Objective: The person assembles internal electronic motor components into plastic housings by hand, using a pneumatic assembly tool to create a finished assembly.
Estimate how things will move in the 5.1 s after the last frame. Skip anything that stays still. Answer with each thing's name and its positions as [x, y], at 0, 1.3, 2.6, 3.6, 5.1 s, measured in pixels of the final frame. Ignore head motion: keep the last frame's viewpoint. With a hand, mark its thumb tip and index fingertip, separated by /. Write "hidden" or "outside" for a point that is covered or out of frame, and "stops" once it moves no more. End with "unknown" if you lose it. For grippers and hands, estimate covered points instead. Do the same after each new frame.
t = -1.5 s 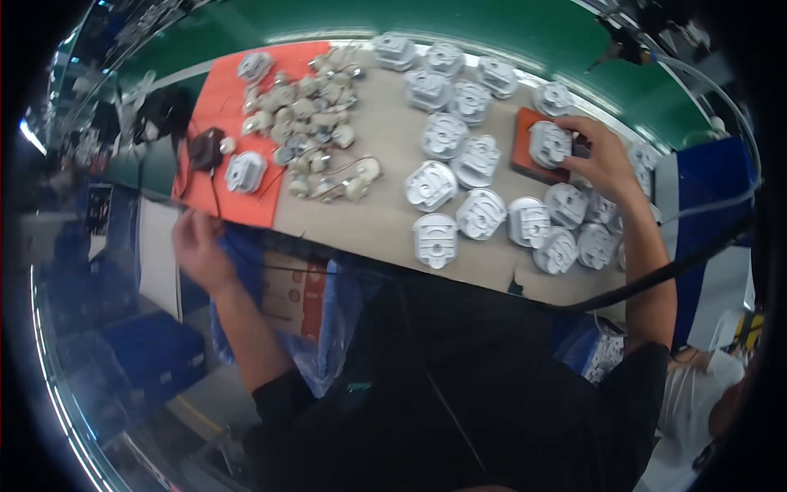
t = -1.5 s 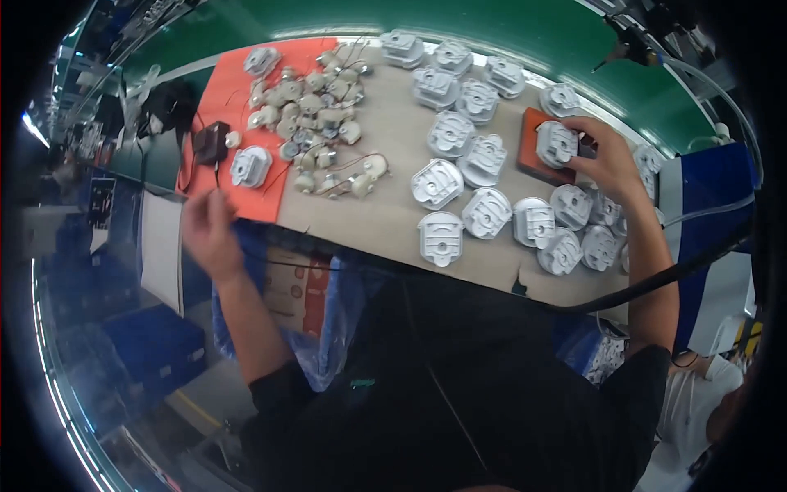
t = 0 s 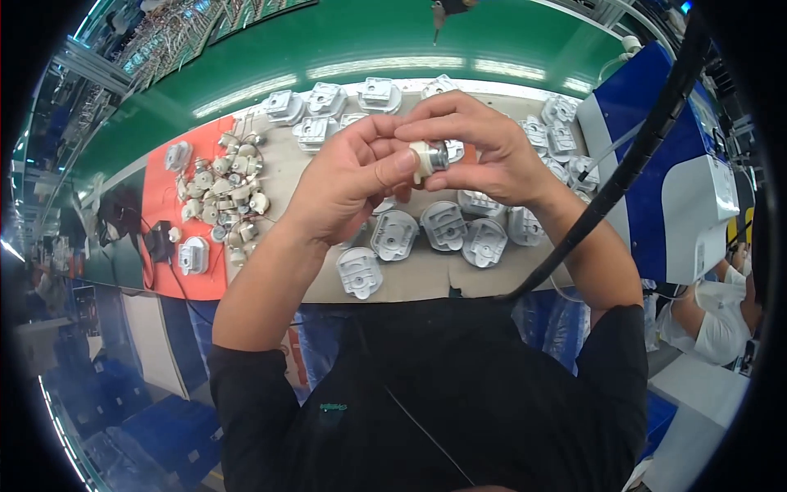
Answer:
small geared motor with wires: [429, 157] [450, 134] stops
pneumatic screwdriver: [450, 6] hidden hidden [481, 103] [449, 92]
left hand: [412, 152]/[416, 127] [429, 155]/[429, 125] [435, 149]/[439, 121] stops
right hand: [431, 186]/[404, 133] [463, 134]/[467, 100] unknown

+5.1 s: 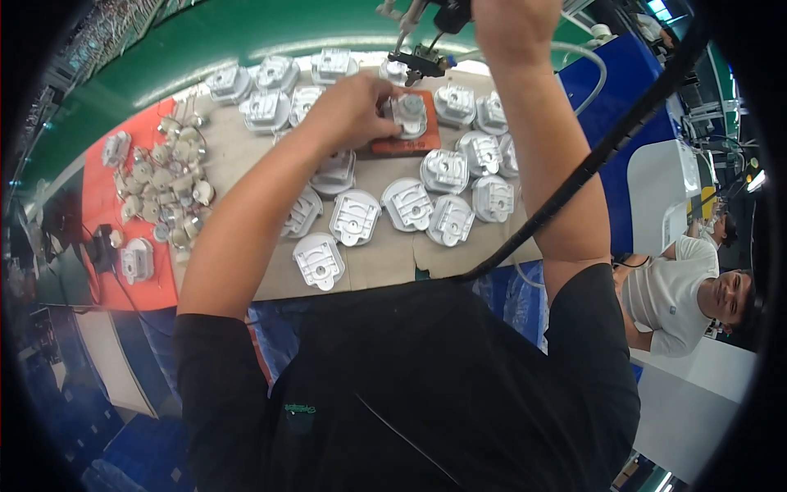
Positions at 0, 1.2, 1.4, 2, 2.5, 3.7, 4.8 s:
white plastic housing: [409, 121] [350, 129] [133, 276] hidden hidden hidden hidden
small geared motor with wires: [411, 107] [343, 119] [121, 301] hidden hidden hidden hidden
white plastic housing: hidden [464, 19] [476, 10] [486, 20] [477, 26] [404, 102] [372, 117]
pneumatic screwdriver: [422, 61] hidden hidden hidden hidden outside outside
left hand: [394, 129]/[395, 95] [309, 160]/[303, 107] [145, 312]/[121, 305] [274, 290]/[276, 294] [277, 287]/[280, 292] [211, 336]/[213, 338] [215, 198]/[212, 180]
right hand: outside [453, 25]/[464, 15] [466, 8]/[485, 12] [490, 16]/[502, 17] [489, 23]/[496, 17] [432, 122]/[420, 77] [460, 136]/[444, 97]

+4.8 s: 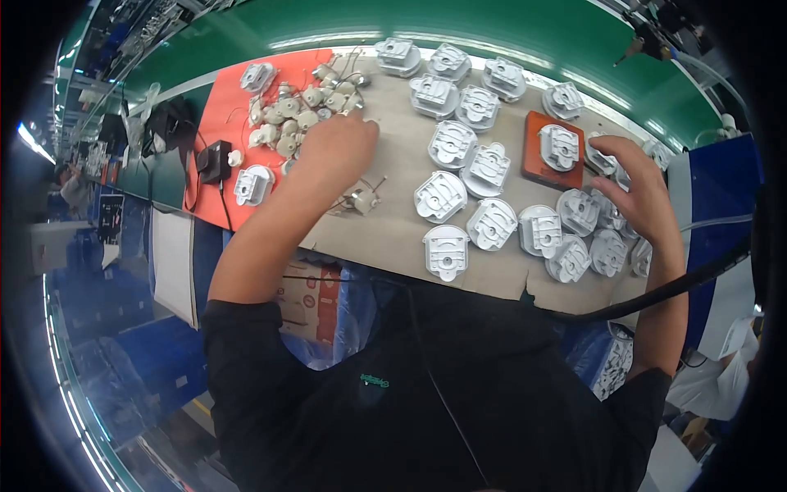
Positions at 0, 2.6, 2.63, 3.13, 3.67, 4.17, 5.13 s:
small geared motor with wires: hidden [325, 83] [328, 86] [334, 92] [338, 96] [371, 81] [592, 113]
left hand: [354, 154]/[356, 136] [345, 90]/[318, 83] [348, 89]/[323, 83] [338, 89]/[343, 90] [349, 88]/[338, 96] [387, 94]/[356, 60] [606, 91]/[583, 118]
right hand: [600, 183]/[597, 143] [525, 158]/[513, 124] [511, 153]/[499, 121] [385, 133]/[378, 123] [369, 132]/[376, 129] [396, 81]/[384, 59] [589, 133]/[591, 107]

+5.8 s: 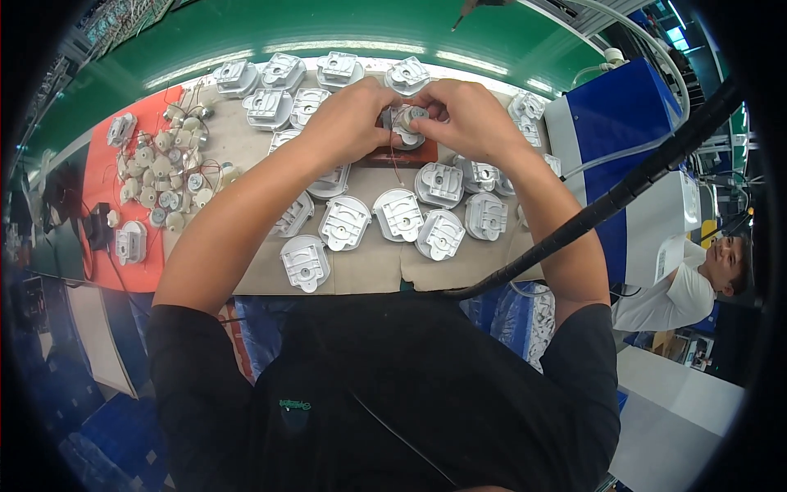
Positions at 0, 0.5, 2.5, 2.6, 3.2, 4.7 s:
pneumatic screwdriver: [477, 5] [477, 5] [463, 83] [461, 86] [419, 77] [463, 75]
left hand: [398, 139]/[397, 106] [396, 136]/[398, 104] [392, 140]/[395, 109] [394, 140]/[396, 109] [394, 141]/[398, 108] [416, 131]/[403, 125]
right hand: [418, 124]/[421, 103] [413, 125]/[418, 101] outside outside outside unknown

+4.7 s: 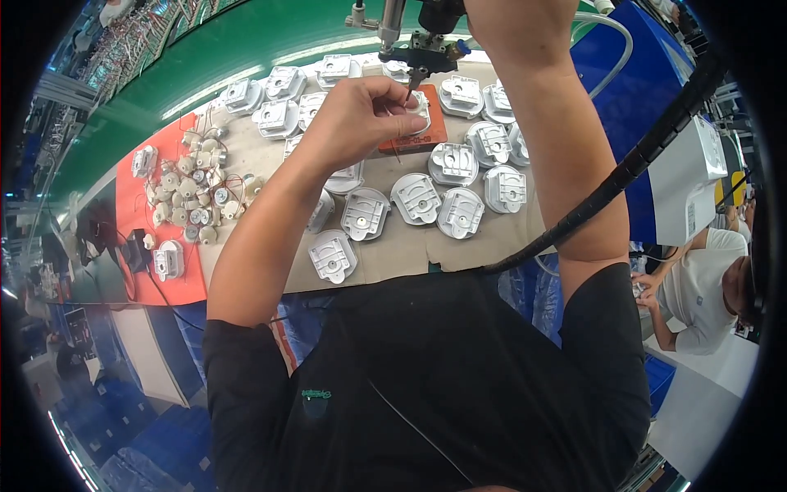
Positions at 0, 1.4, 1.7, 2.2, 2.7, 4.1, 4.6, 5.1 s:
white plastic housing: [416, 118] [416, 117] [413, 118] [415, 116] [408, 119] [205, 351] [275, 328] hidden
small geared motor with wires: [416, 103] [415, 103] [415, 102] [416, 102] [411, 109] [203, 354] [270, 335] hidden
white plastic housing: [461, 95] [461, 95] [461, 95] [461, 95] [461, 95] [411, 113] [452, 103] [453, 96]
pneumatic screwdriver: [428, 54] [414, 65] [402, 68] [396, 71] [417, 42] outside stops
left hand: [418, 117]/[406, 113] [414, 118]/[402, 102] [390, 131]/[381, 94] [404, 124]/[396, 91] [399, 130]/[394, 101] [207, 357]/[206, 357] [277, 331]/[271, 339] [311, 295]/[316, 296]

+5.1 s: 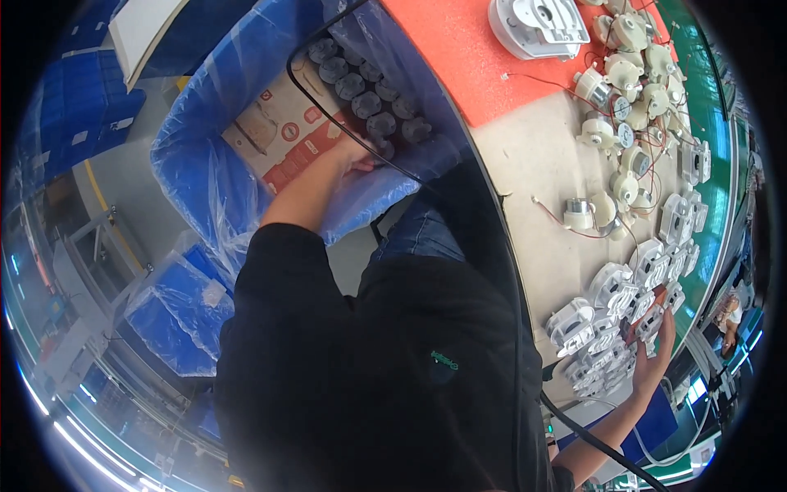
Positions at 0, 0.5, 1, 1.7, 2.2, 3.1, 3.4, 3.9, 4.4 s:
small geared motor with wires: hidden hidden [481, 139] [445, 42] [651, 127] [612, 243] [612, 248] [614, 243] [614, 226]
left hand: [380, 145]/[377, 148] [396, 164]/[390, 163] [330, 133]/[313, 139] [557, 169]/[553, 128] [709, 340]/[730, 321] [647, 305]/[673, 290] [637, 308]/[656, 295] [637, 305]/[655, 292] [641, 298]/[657, 286]
right hand: [643, 343]/[668, 310] [638, 348]/[660, 317] [635, 344]/[663, 316] [634, 360]/[655, 351] [666, 367]/[685, 353] [651, 317]/[663, 311] [650, 316]/[659, 312] [688, 390]/[698, 396] unknown

